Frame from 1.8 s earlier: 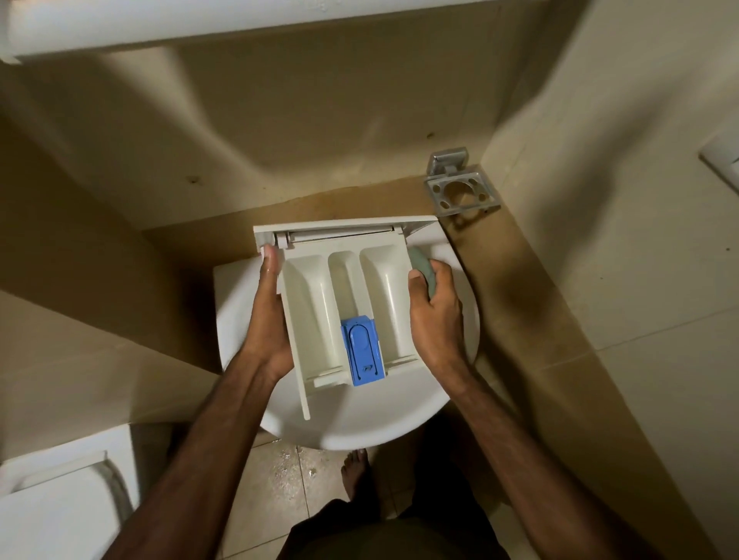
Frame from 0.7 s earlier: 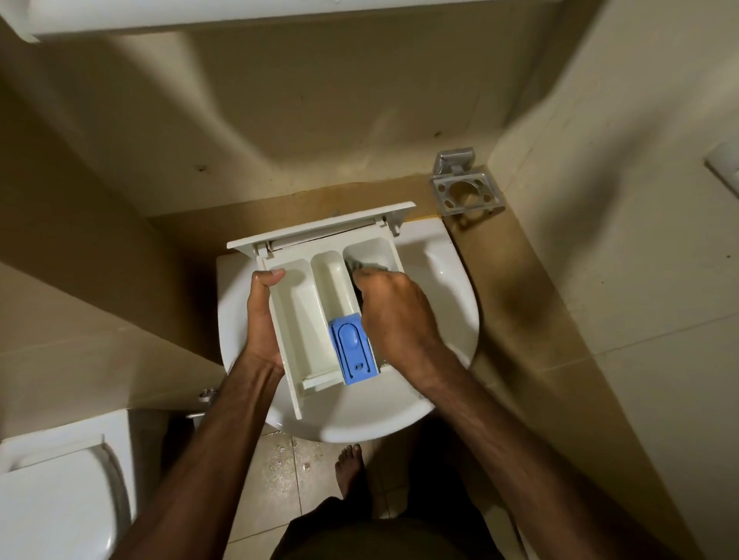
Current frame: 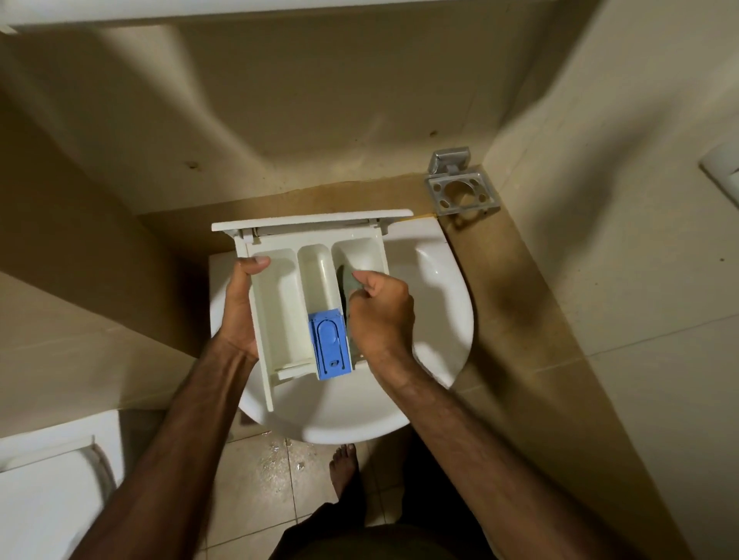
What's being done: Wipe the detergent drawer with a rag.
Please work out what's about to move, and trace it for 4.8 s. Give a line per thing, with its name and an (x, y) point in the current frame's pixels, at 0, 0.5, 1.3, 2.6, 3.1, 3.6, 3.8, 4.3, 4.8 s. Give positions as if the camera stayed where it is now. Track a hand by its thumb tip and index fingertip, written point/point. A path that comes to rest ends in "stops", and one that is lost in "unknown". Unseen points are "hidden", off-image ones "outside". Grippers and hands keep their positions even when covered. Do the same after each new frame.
white detergent drawer with blue insert: (321, 292) (313, 288) (315, 281) hidden (355, 309) (352, 308) (357, 308) (352, 308) (361, 308)
green rag: (350, 286) (381, 264) (368, 304) (349, 257) (344, 303) (345, 287) (341, 276) (345, 279) (352, 279)
right hand: (365, 293)/(353, 269) (406, 274)/(392, 242) (386, 323)/(369, 330) (389, 275)/(365, 245) (370, 286)/(367, 281) (360, 298)/(360, 293) (363, 297)/(359, 292) (361, 311)/(348, 302) (372, 292)/(358, 285)

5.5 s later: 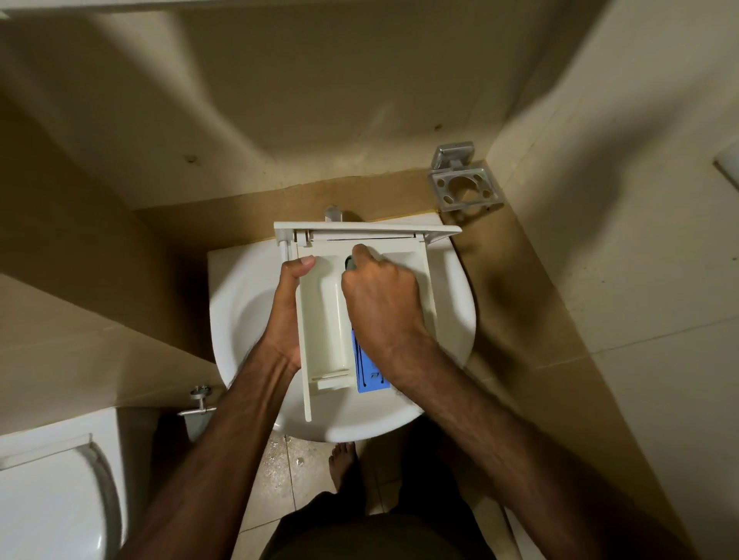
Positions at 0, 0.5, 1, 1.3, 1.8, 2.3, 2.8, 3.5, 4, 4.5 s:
white detergent drawer with blue insert: (364, 305) (357, 299) (362, 309) (361, 296) (361, 296) (358, 297) (363, 292) (363, 293) (379, 295) (365, 301)
green rag: (354, 261) (357, 294) (355, 285) (355, 261) (357, 278) (361, 248) (312, 274) (318, 327) (321, 270) (386, 251)
left hand: (315, 259)/(348, 276) (309, 242)/(345, 266) (320, 257)/(352, 275) (317, 246)/(353, 263) (319, 245)/(356, 261) (284, 241)/(356, 255) (300, 238)/(334, 261) (296, 237)/(340, 263) (314, 235)/(348, 286) (305, 243)/(347, 252)
right hand: (376, 315)/(363, 305) (360, 298)/(349, 288) (362, 299)/(359, 286) (368, 283)/(361, 277) (361, 281)/(364, 285) (375, 263)/(369, 248) (325, 298)/(317, 286) (326, 332)/(316, 331) (327, 298)/(328, 285) (392, 260)/(398, 244)

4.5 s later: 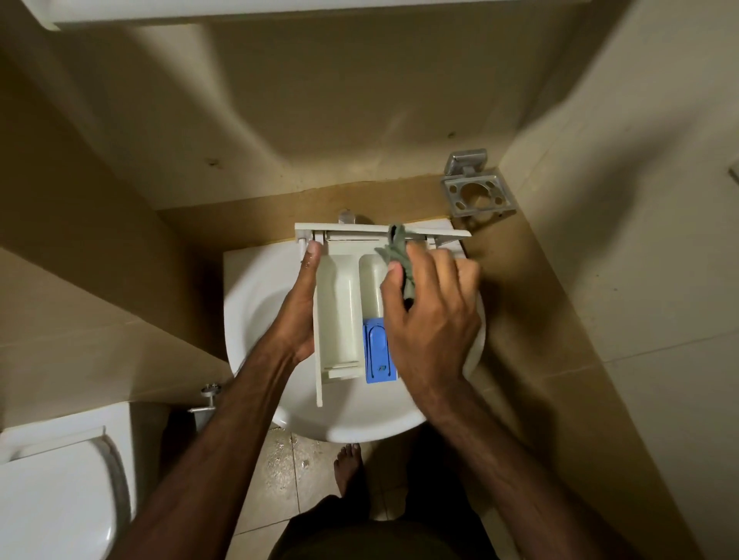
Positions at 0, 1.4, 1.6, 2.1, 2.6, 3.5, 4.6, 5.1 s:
white detergent drawer with blue insert: (376, 303) (379, 276) (381, 274) (374, 236) (417, 296) (376, 290) (376, 305) (364, 287)
green rag: (398, 254) (345, 344) (342, 330) (395, 319) (547, 342) (391, 241) (368, 246) (381, 268)
left hand: (320, 245)/(360, 255) (311, 228)/(356, 241) (316, 224)/(359, 237) (306, 226)/(342, 243) (352, 252)/(372, 235) (323, 246)/(345, 247) (319, 271)/(330, 256) (314, 254)/(320, 244)
right hand: (404, 263)/(411, 248) (341, 389)/(356, 339) (331, 380)/(350, 336) (366, 311)/(375, 318) (511, 310)/(480, 289) (358, 270)/(370, 260) (392, 244)/(396, 229) (397, 270)/(387, 252)

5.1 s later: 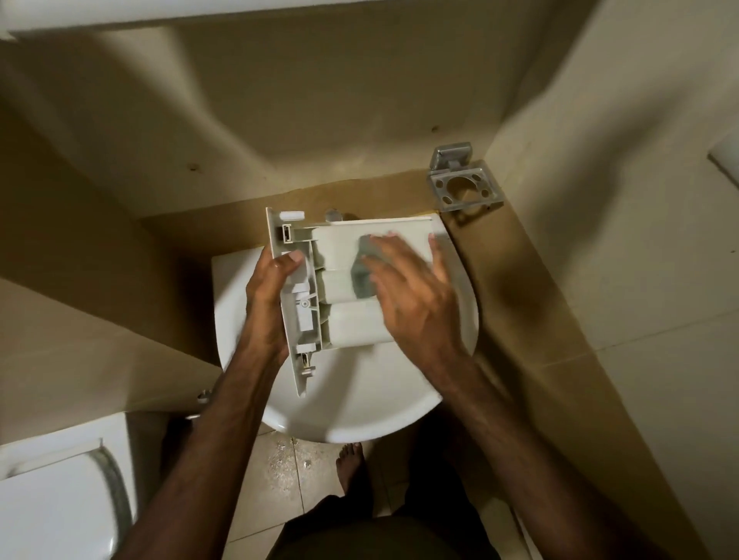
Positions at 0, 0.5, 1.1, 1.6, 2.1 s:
white detergent drawer with blue insert: (352, 286) (349, 285) (349, 275) (344, 259) (344, 260)
green rag: (368, 267) (378, 274) (392, 288) (380, 303) (418, 276)
left hand: (299, 256)/(306, 246) (295, 257)/(320, 251) (280, 255)/(302, 255) (277, 258)/(301, 265) (280, 255)/(308, 267)
right hand: (385, 268)/(373, 251) (397, 279)/(383, 260) (390, 309)/(376, 292) (379, 313)/(385, 290) (417, 270)/(424, 259)

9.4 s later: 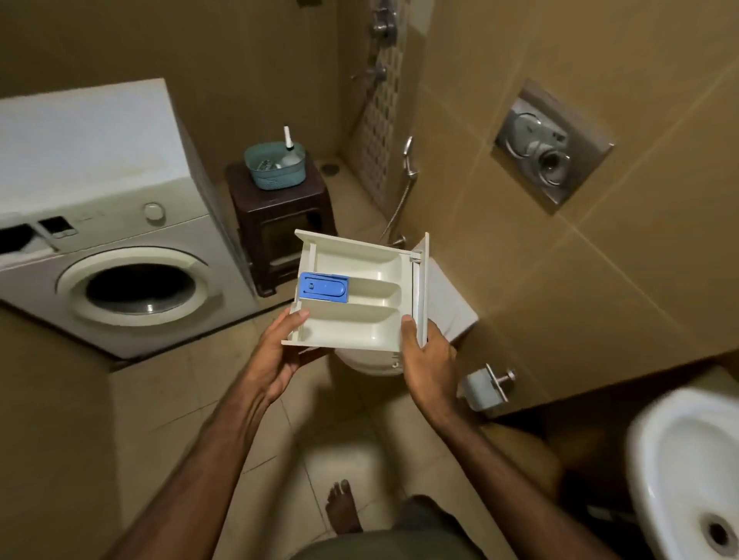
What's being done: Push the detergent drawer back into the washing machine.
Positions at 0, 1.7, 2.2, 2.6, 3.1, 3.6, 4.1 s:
white detergent drawer with blue insert: (363, 293) outside outside outside outside outside outside
left hand: (310, 316)/(314, 304) outside unknown
right hand: (409, 316)/(408, 319) outside/(36, 216) outside/(16, 228) unknown

